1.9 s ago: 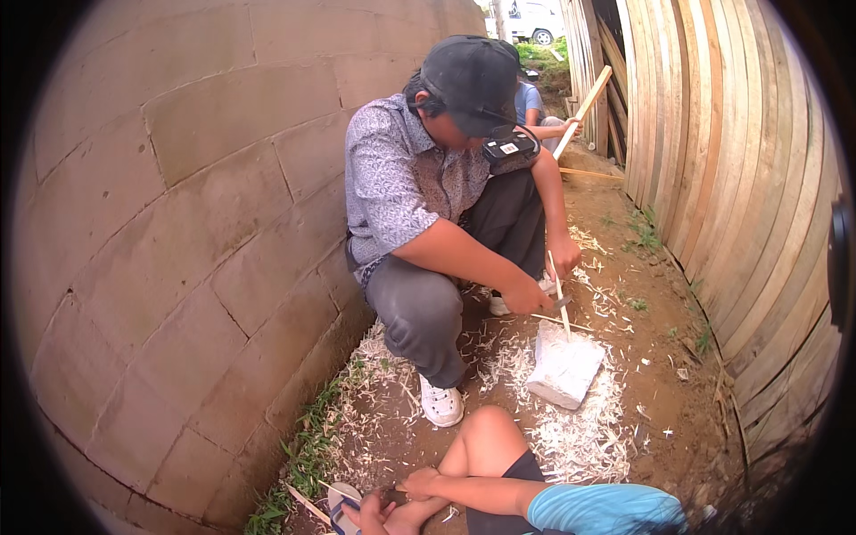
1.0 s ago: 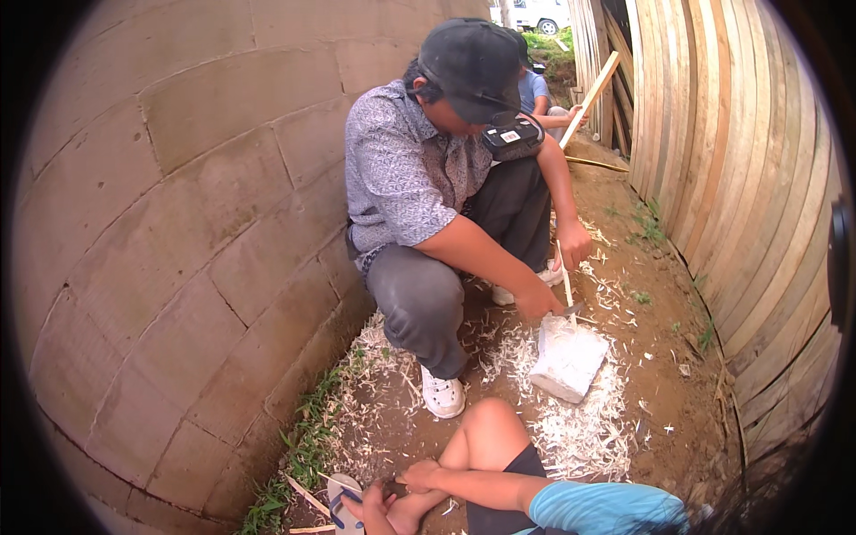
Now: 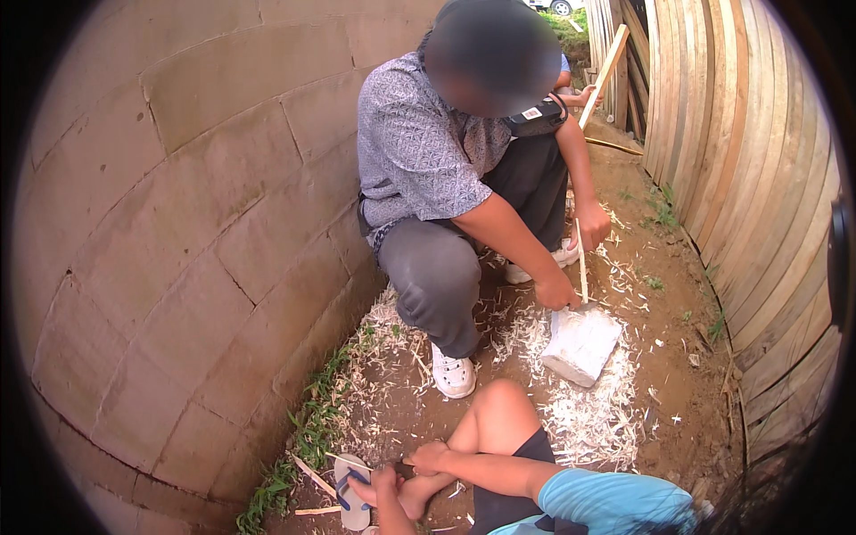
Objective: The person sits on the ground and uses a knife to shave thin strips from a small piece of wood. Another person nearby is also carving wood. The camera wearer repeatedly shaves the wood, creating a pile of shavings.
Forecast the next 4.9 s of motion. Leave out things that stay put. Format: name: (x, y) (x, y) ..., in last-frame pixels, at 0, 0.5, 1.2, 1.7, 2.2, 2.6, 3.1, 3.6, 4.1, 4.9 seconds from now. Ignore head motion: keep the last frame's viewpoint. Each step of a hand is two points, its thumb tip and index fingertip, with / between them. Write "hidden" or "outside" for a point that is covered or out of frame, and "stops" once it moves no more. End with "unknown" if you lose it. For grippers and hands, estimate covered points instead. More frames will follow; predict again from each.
wooden-handled knife: (400, 463) (396, 464) (383, 425) (388, 444) (388, 451) (395, 454) (379, 420) (377, 453) (389, 455) (393, 452)
small thin wooden stick: (348, 461) (345, 466) (361, 443) (356, 447) (350, 451) (350, 439) (366, 444) (346, 451) stops
left hand: (388, 469)/(355, 476) (383, 470)/(387, 474) (346, 443)/(345, 447) (354, 445)/(356, 449) (342, 450)/(340, 452) (348, 447)/(347, 448) (350, 443)/(351, 447) (338, 451)/(341, 455) (337, 455)/(341, 463) (338, 453)/(343, 465)
right hand: (415, 471)/(413, 461) (414, 472)/(418, 468) (397, 431)/(403, 429) (399, 451)/(404, 444) (402, 457)/(401, 447) (403, 457)/(408, 452) (394, 432)/(394, 419) (395, 461)/(405, 452) stops

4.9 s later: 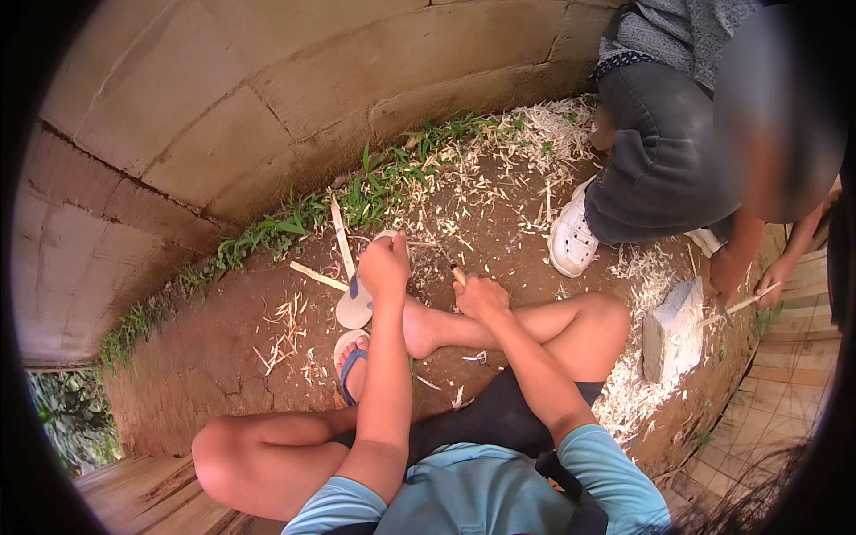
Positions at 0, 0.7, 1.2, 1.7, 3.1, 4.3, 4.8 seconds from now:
wooden-handled knife: (453, 267) (446, 249) (444, 256) (462, 266) (455, 254) (459, 241) (446, 249)
small thin wooden stick: (413, 243) (415, 231) (413, 223) (405, 231) (407, 231) (408, 223) (411, 225)
left hand: (402, 233)/(395, 250) (409, 233)/(405, 240) (414, 231)/(410, 227) (400, 232)/(398, 244) (399, 232)/(401, 241) (406, 226)/(407, 245) (413, 227)/(410, 244)
right hand: (455, 282)/(469, 282) (454, 270)/(467, 269) (454, 272)/(466, 270) (463, 285)/(479, 281) (456, 274)/(467, 271) (460, 262)/(470, 255) (450, 275)/(463, 268)

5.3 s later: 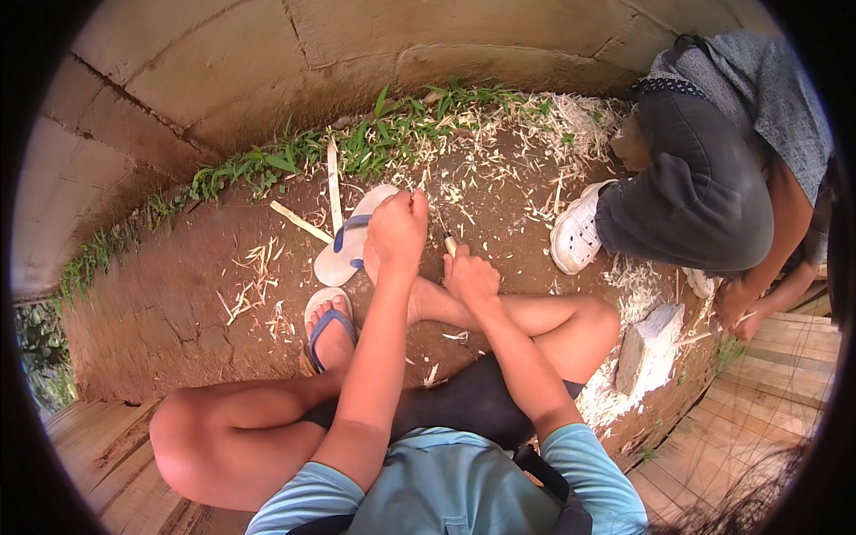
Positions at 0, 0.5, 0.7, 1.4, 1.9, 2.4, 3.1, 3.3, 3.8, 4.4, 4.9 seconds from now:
wooden-handled knife: (447, 235) (448, 231) (446, 215) (463, 212) (446, 213) (446, 231) (449, 231) (461, 217) (452, 236) (463, 226) (451, 240)
small thin wooden stick: (421, 190) (422, 189) (422, 186) (424, 186) (425, 187) (426, 195) (428, 196) (429, 196) (429, 197) (424, 208) (423, 213)
left hand: (419, 190)/(408, 209) (419, 191)/(408, 209) (423, 191)/(411, 210) (426, 189)/(414, 206) (425, 192)/(417, 203) (420, 192)/(417, 195) (420, 192)/(417, 195) (421, 192)/(419, 195) (422, 194)/(419, 195) (421, 199)/(414, 207) (418, 202)/(405, 212)
right hand: (448, 256)/(462, 255) (451, 255)/(465, 253) (447, 241)/(460, 237) (449, 237)/(460, 231) (446, 237)/(457, 230) (447, 255)/(462, 252) (452, 253)/(466, 248) (452, 237)/(468, 230) (454, 259)/(468, 258) (468, 244)/(477, 249) (455, 265)/(467, 262)

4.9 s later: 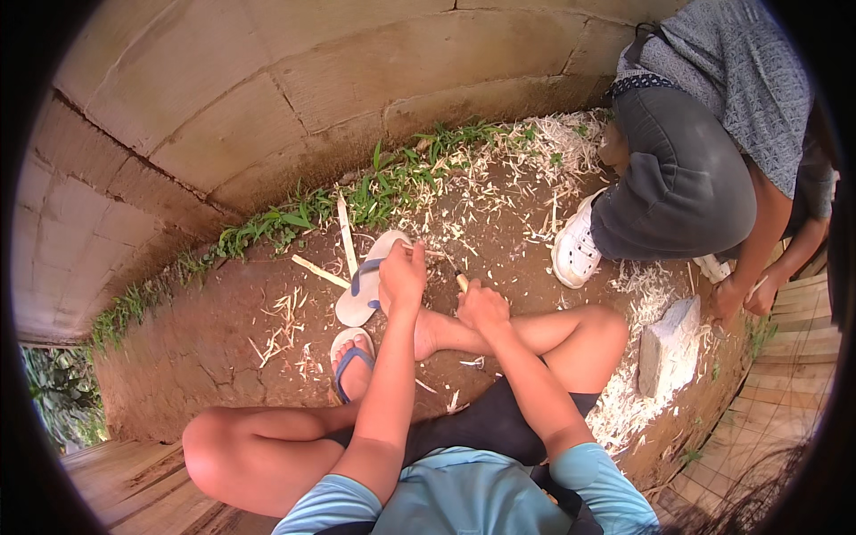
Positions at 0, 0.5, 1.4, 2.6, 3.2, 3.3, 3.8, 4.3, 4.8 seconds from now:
wooden-handled knife: (457, 273) (451, 270) (442, 254) (451, 275) (445, 262) (440, 242) (438, 254) (447, 268) (447, 268)
small thin wooden stick: (427, 251) (422, 252) (413, 250) stops
right hand: (464, 295)/(476, 292) (456, 292)/(469, 287) (447, 279)/(458, 276) (452, 290)/(464, 286) (453, 285)/(463, 278) (448, 277)/(459, 268) (447, 278)/(457, 273) (456, 287)/(467, 284) (454, 290)/(464, 288)

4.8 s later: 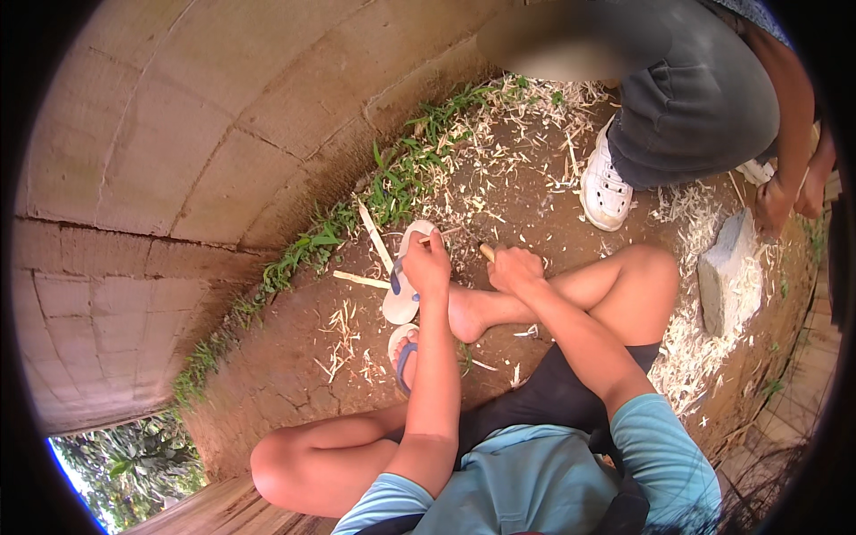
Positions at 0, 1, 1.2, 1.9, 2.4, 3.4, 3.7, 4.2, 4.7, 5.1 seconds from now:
wooden-handled knife: (480, 243) (476, 248) (475, 250) (477, 245) (488, 244) (473, 220) (482, 246) (482, 248) (495, 226) (470, 222)
small thin wooden stick: (436, 237) (438, 235) (438, 231) (436, 233) (441, 231) (435, 221) stops
left hand: (434, 230)/(431, 244) (421, 224)/(420, 228) (422, 225)/(420, 228) (433, 230)/(428, 239) stops
right hand: (492, 263)/(503, 259) (485, 270)/(493, 266) (487, 268)/(495, 265) (491, 268)/(503, 258) (502, 266)/(514, 255) (490, 249)/(504, 239) (497, 259)/(510, 248) (494, 269)/(511, 260) (489, 249)/(505, 241) (489, 248)/(497, 233)

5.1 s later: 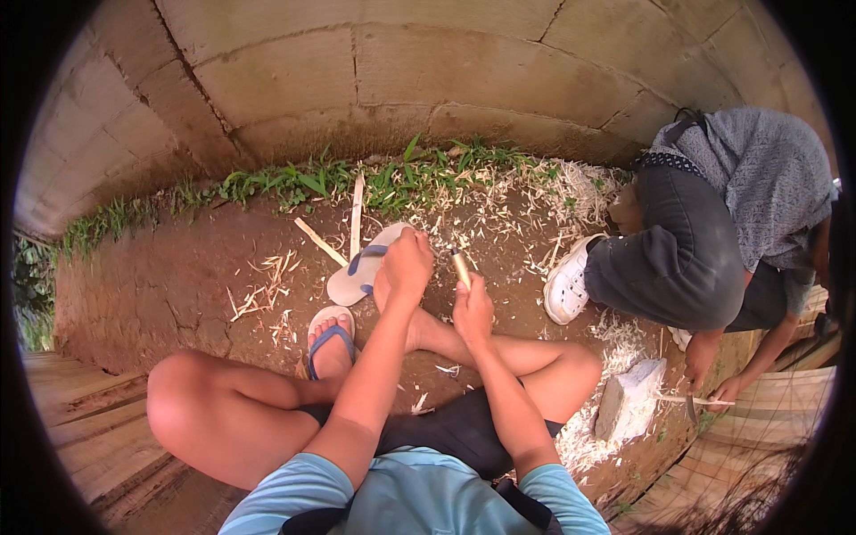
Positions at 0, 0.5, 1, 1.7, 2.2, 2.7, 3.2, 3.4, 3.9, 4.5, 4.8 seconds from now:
wooden-handled knife: (456, 253) (459, 256) (441, 268) (453, 261) (441, 253) (464, 255) (445, 269) (446, 263) (444, 278) (491, 253) (441, 278)
small thin wooden stick: (428, 233) (426, 239) (426, 238) (419, 248) (422, 257) (417, 255) (404, 248) (404, 241) (417, 258) stops
left hand: (423, 234)/(416, 240) (419, 235)/(411, 241) (422, 237)/(414, 243) (417, 237)/(411, 244) (420, 244)/(413, 248) (409, 246)/(404, 251) (388, 240)/(384, 248) (392, 235)/(389, 241) (411, 249)/(406, 254) stops
right hand: (460, 283)/(471, 275) (464, 287)/(473, 286) (446, 297)/(457, 303) (460, 279)/(463, 267) (444, 287)/(451, 276) (457, 280)/(466, 271) (446, 295)/(462, 294) (451, 287)/(461, 296) (451, 296)/(464, 306) (478, 285)/(480, 285) (450, 298)/(461, 301)

